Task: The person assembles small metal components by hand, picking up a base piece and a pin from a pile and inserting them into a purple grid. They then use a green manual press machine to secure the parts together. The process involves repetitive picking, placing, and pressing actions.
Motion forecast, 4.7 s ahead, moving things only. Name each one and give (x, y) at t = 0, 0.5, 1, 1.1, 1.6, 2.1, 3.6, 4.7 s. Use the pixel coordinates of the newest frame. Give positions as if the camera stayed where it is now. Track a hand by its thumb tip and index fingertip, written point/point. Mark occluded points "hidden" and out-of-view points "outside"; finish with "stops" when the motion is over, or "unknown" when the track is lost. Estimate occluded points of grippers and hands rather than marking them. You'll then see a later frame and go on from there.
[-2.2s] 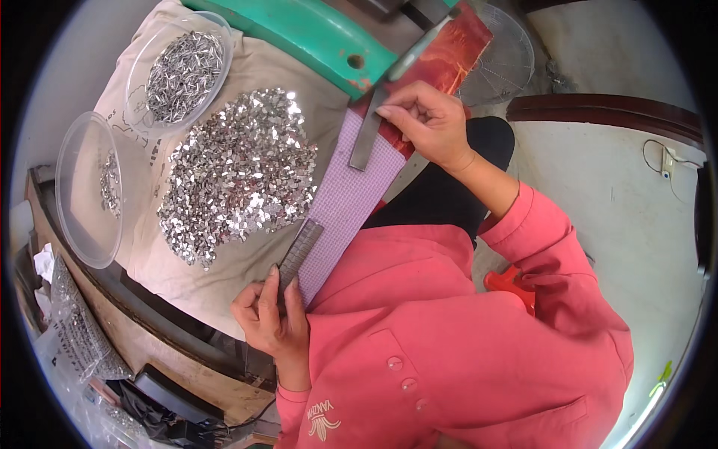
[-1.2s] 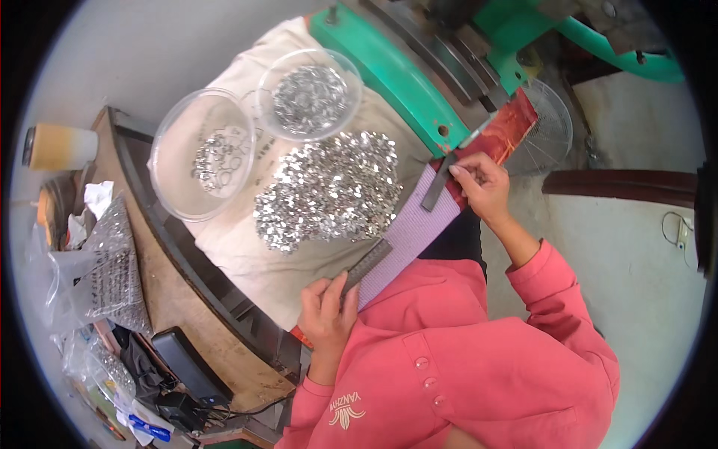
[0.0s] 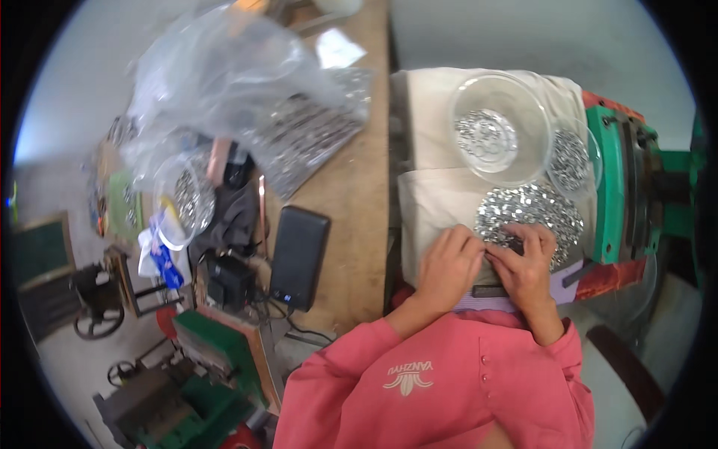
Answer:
left hand: (480, 256)/(479, 247) (470, 268)/(469, 255) (453, 269)/(457, 259) (455, 272)/(458, 262) (458, 276)/(458, 271) (455, 277)/(461, 270) (472, 298)/(473, 288) (464, 295)/(466, 289)
right hand: (496, 258)/(493, 246) (506, 263)/(501, 256) (495, 264)/(493, 257) (492, 263)/(490, 257) (490, 269)/(493, 263) (490, 298)/(492, 293) (499, 267)/(503, 261) (492, 255)/(494, 251)

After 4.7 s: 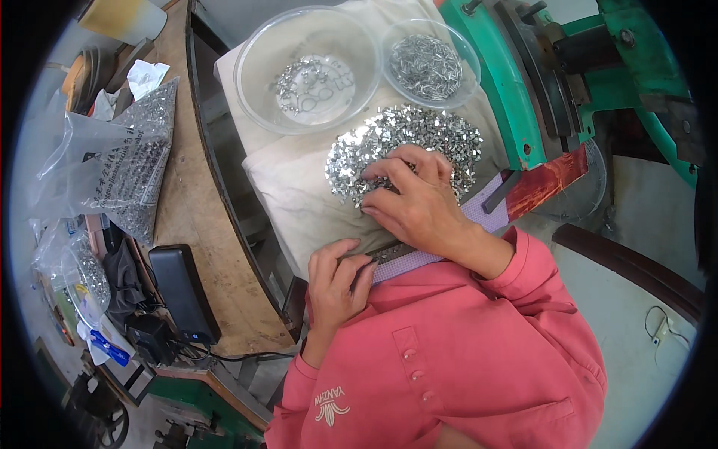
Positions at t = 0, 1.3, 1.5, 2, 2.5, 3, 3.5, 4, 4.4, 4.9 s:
left hand: (369, 265)/(364, 259) (369, 265)/(367, 261) (372, 264)/(368, 259) (372, 262)/(368, 260) (374, 262)/(367, 258) (369, 267)/(364, 259) (367, 266)/(365, 260) (373, 268)/(368, 251) (391, 253)/(382, 234) (386, 256)/(378, 239)
right hand: (376, 212)/(376, 206) (399, 261)/(402, 255) (402, 257)/(403, 252) (404, 253)/(405, 249) (402, 258)/(401, 256) (405, 268)/(400, 265) (406, 271)/(398, 260) (412, 271)/(399, 257) (417, 253)/(407, 250) (409, 245)/(409, 241)

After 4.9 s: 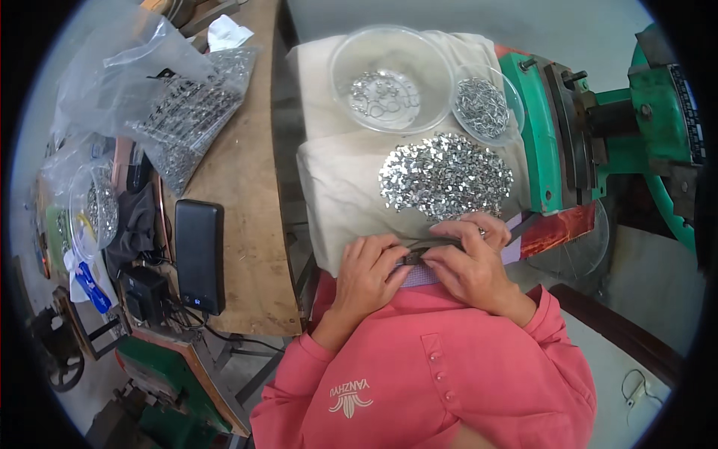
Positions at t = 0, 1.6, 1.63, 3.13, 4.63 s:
left hand: (405, 269)/(404, 250) (410, 270)/(404, 253) (406, 268)/(400, 252) (379, 231)/(378, 223) (405, 277)/(405, 261)
right hand: (432, 261)/(434, 257) (423, 225)/(417, 218) (428, 225)/(424, 218) (425, 239)/(426, 233) (420, 229)/(424, 226)

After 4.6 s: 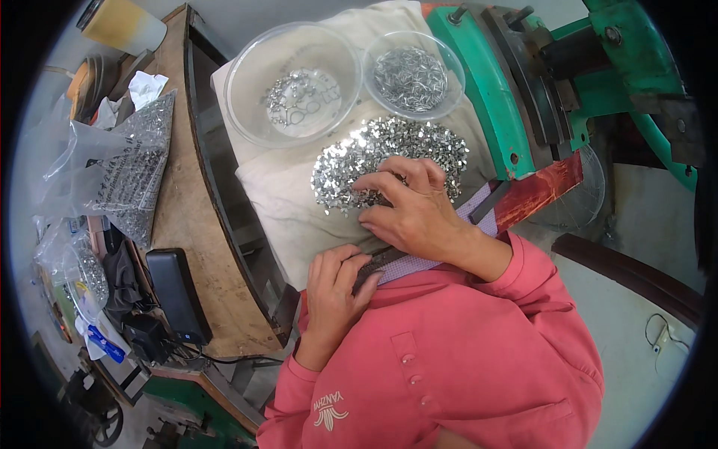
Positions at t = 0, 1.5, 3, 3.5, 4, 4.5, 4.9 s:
left hand: (374, 274)/(366, 260) (371, 277)/(360, 263) (376, 275)/(364, 265) (378, 270)/(374, 259) (382, 266)/(382, 259) (393, 268)/(379, 250) (389, 269)/(376, 253)
right hand: (373, 225)/(376, 221) (357, 221)/(356, 217) (356, 219)/(354, 214) (366, 223)/(367, 219) (396, 240)/(390, 234) (364, 210)/(355, 204) (369, 214)/(362, 206)

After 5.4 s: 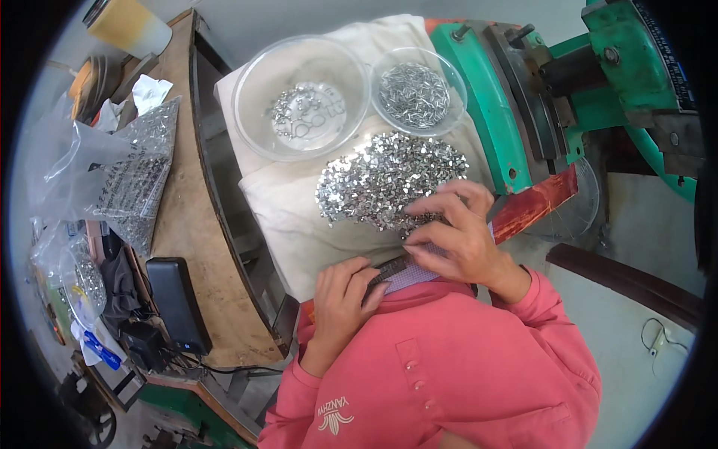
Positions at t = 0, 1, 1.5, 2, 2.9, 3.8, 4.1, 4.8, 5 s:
dark slotted metal strip: (389, 268) (367, 280) (389, 269) (399, 263) (390, 267) (376, 276) (387, 267) stops
left hand: (384, 285)/(374, 273) (323, 269)/(319, 260) (386, 283)/(381, 274) (389, 276)/(385, 270) (372, 284)/(373, 279) (343, 299)/(343, 287) (351, 289)/(349, 274) (351, 291)/(343, 274) (352, 292)/(343, 275)
right hand: (413, 248)/(418, 244) (339, 235)/(337, 232) (361, 227)/(363, 223) (416, 269)/(414, 265) (417, 272)/(408, 266) (415, 269)/(410, 260) (421, 265)/(421, 255) stops

